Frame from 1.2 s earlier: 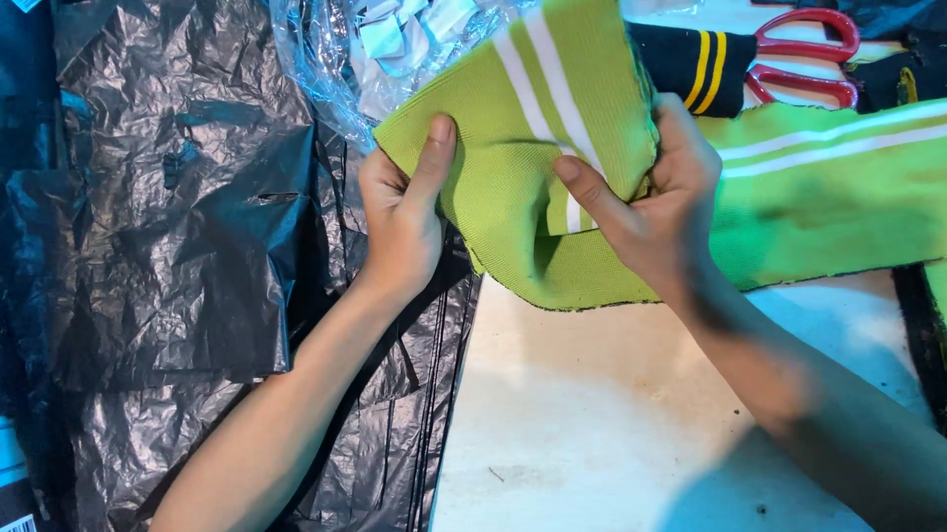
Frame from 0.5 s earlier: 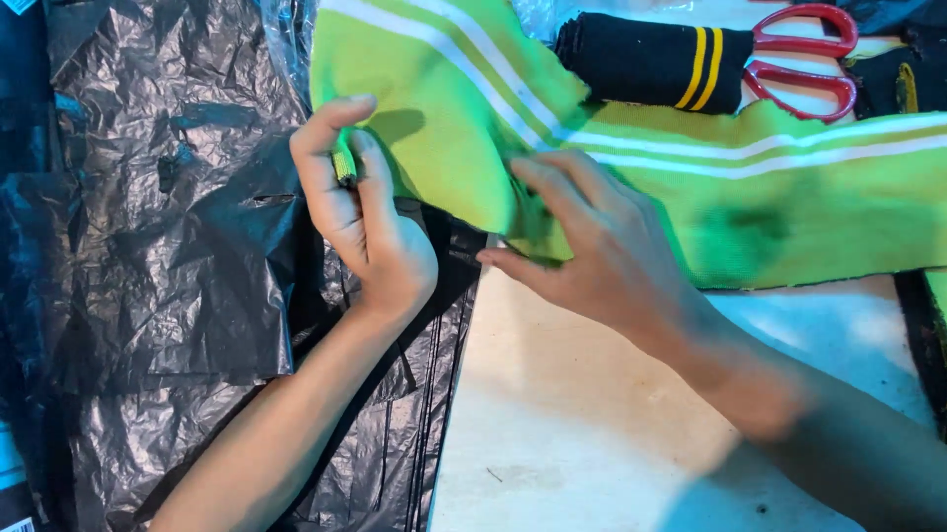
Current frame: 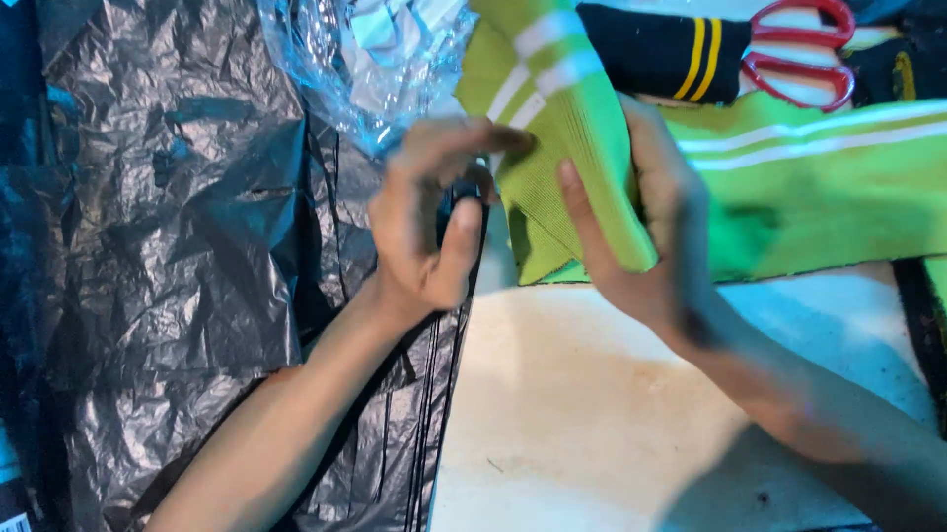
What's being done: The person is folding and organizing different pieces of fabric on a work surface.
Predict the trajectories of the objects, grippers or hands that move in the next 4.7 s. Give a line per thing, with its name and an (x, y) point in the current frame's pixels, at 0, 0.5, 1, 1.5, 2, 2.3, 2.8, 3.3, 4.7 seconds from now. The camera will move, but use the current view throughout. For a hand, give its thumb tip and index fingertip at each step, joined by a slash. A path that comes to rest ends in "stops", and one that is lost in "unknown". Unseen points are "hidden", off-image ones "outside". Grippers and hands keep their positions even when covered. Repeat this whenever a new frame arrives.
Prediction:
green fabric strip with white stripes: (592, 163) (615, 210) (619, 234) (617, 263) (603, 277) (587, 278) (605, 258) (610, 250) (618, 264)
left hand: (466, 208)/(487, 140) (503, 177)/(507, 119) (525, 179)/(524, 111) (505, 177)/(532, 145) (527, 189)/(529, 141) (522, 179)/(509, 98) (536, 192)/(523, 145) (531, 186)/(505, 123) (549, 204)/(545, 160)
right hand: (570, 161)/(584, 100) (666, 152)/(653, 167) (672, 199)/(687, 168) (645, 215)/(621, 212) (567, 335)/(583, 237) (596, 250)/(588, 229) (616, 212)/(645, 178) (630, 204)/(643, 178) (638, 213)/(632, 168)

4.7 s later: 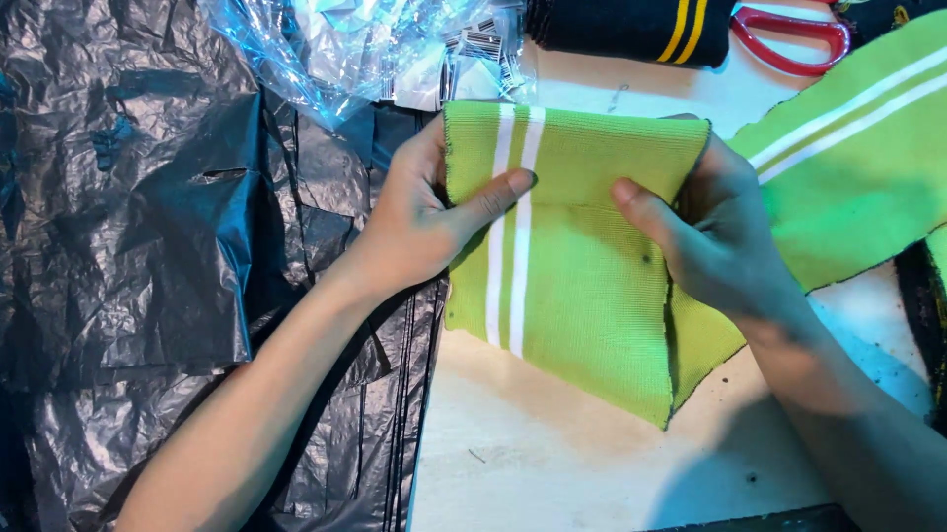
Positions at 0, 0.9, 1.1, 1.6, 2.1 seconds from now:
green fabric strip with white stripes: (599, 244) (617, 242) (617, 243) (613, 235) (613, 216)
left hand: (523, 180)/(518, 132) (435, 148)/(507, 139) (507, 175)/(509, 145) (514, 161)/(507, 108) (483, 138)/(483, 86)
right hand: (621, 188)/(614, 139) (678, 160)/(656, 123) (650, 173)/(647, 130) (640, 185)/(663, 98) (651, 150)/(673, 114)

